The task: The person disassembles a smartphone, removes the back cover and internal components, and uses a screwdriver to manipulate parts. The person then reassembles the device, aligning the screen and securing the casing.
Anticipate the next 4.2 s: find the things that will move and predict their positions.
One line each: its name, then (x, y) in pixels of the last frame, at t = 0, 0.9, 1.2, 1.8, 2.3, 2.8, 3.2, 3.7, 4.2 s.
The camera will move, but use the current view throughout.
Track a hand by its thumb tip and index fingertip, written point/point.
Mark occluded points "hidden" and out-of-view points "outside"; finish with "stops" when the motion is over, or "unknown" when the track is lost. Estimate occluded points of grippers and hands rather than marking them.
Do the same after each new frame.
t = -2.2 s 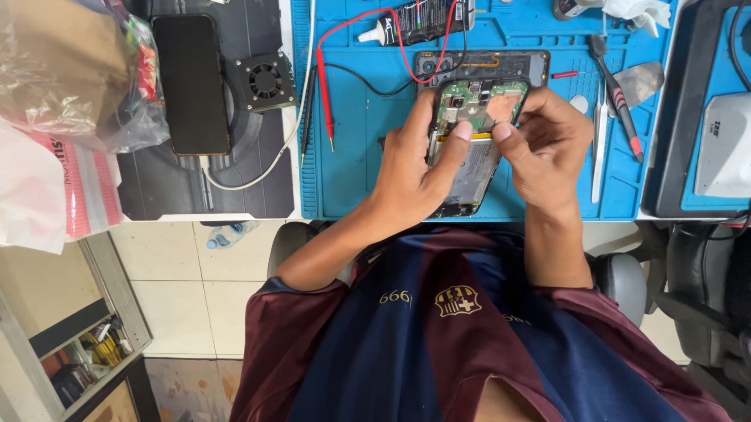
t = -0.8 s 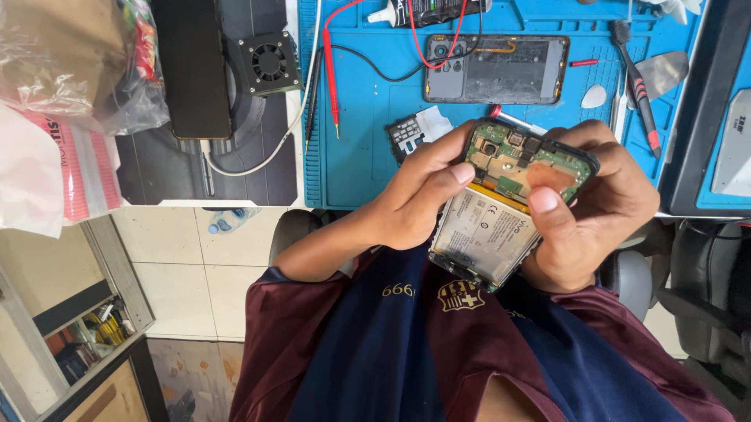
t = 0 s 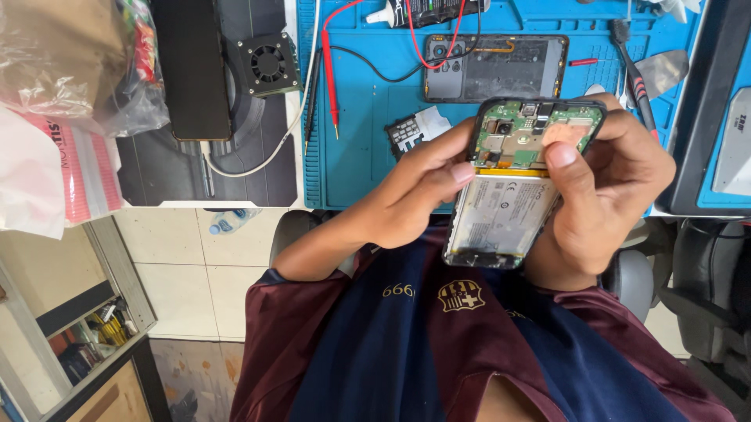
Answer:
opened smartphone with exposed battery and board: (519, 182) (507, 172) (506, 205) (503, 155) (485, 137) stops
left hand: (473, 162)/(507, 114) (462, 156)/(471, 116) (477, 193)/(483, 178) (472, 149)/(480, 144) (452, 124)/(471, 118) (449, 124)/(470, 115) (448, 123)/(466, 116) (453, 125)/(470, 119) (448, 124)/(467, 120)
right hand: (557, 143)/(562, 139) (540, 129)/(535, 128) (508, 141)/(494, 150) (551, 134)/(519, 93) (503, 133)/(495, 126) stops

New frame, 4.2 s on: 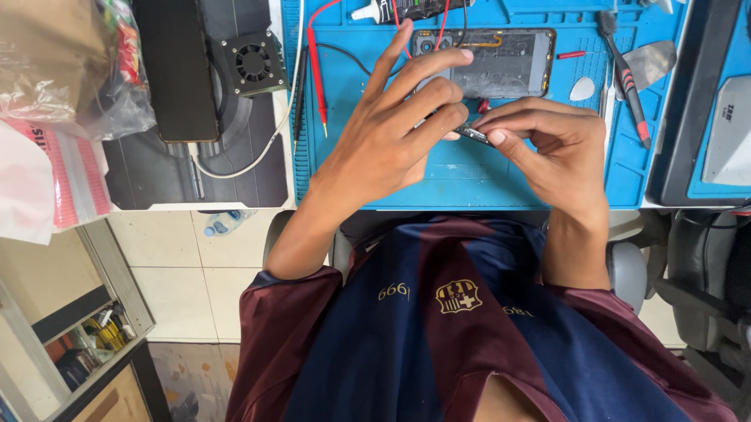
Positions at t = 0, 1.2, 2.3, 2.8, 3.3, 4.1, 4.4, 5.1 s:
left hand: (436, 123)/(455, 119) (441, 127)/(457, 121) (443, 129)/(456, 121) (447, 129)/(457, 122) (443, 129)/(458, 122) (453, 130)/(457, 121) (453, 130)/(457, 121) (446, 130)/(457, 121)

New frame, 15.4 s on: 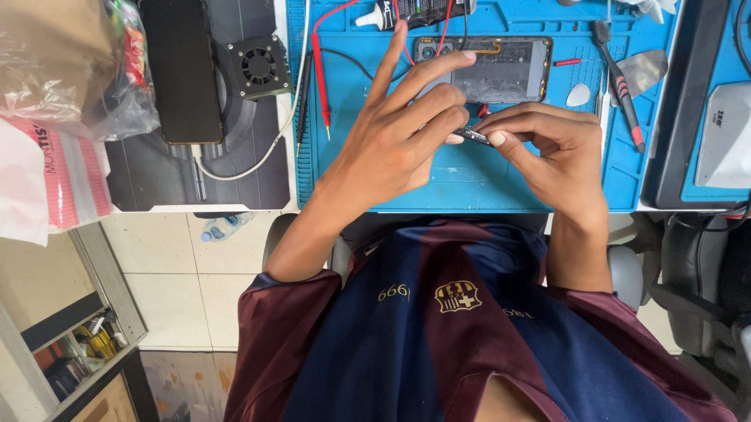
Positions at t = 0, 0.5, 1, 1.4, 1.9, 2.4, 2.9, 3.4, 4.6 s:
opened smartphone with exposed battery and board: (474, 136) (474, 137) (473, 137) (473, 138) (464, 144) (499, 116) (498, 169) (498, 200) (506, 214)
left hand: (446, 127)/(454, 122) (449, 127)/(453, 125) (454, 130)/(453, 128) (455, 135)/(454, 128) (457, 151)/(447, 136) (495, 197)/(464, 38) (447, 180)/(494, 133) (433, 162)/(496, 146) (454, 196)/(501, 184)
right hand: (490, 133)/(486, 129) (491, 133)/(487, 129) (490, 134)/(486, 130) (491, 135)/(484, 131) (480, 161)/(485, 140) (483, 162)/(508, 170) (532, 174)/(610, 83) (540, 200)/(508, 115) (581, 315)/(500, 190)

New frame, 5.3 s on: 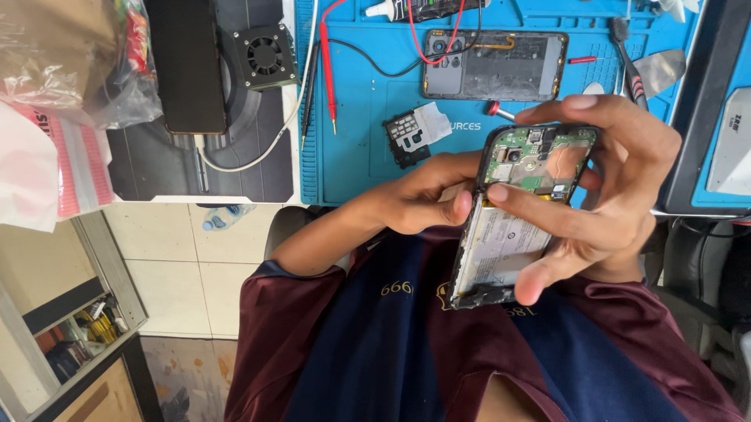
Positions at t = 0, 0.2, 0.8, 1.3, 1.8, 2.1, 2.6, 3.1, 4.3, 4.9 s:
opened smartphone with exposed battery and board: (516, 216) (521, 218) (520, 222) (521, 214) (513, 157) (499, 122) (496, 115) (501, 113) (467, 111) (473, 111)
bundle of power supply cables: hidden hidden hidden hidden hidden hidden hidden hidden (693, 201) (699, 214)
left hand: (468, 205)/(519, 175) (470, 209)/(521, 178) (472, 213)/(520, 187) (470, 202)/(517, 181) (457, 139)/(507, 135) (449, 107)/(503, 111) (457, 115)/(501, 82) (471, 124)/(514, 90) (428, 61)/(505, 87) (443, 68)/(490, 90)
right hand: (524, 311)/(498, 191) (507, 307)/(501, 192) (502, 298)/(501, 204) (512, 299)/(505, 192) (542, 151)/(613, 92) (534, 112)/(557, 110) (521, 97)/(538, 89) (518, 101)/(537, 91) (668, 211)/(679, 207) (684, 224)/(697, 227)

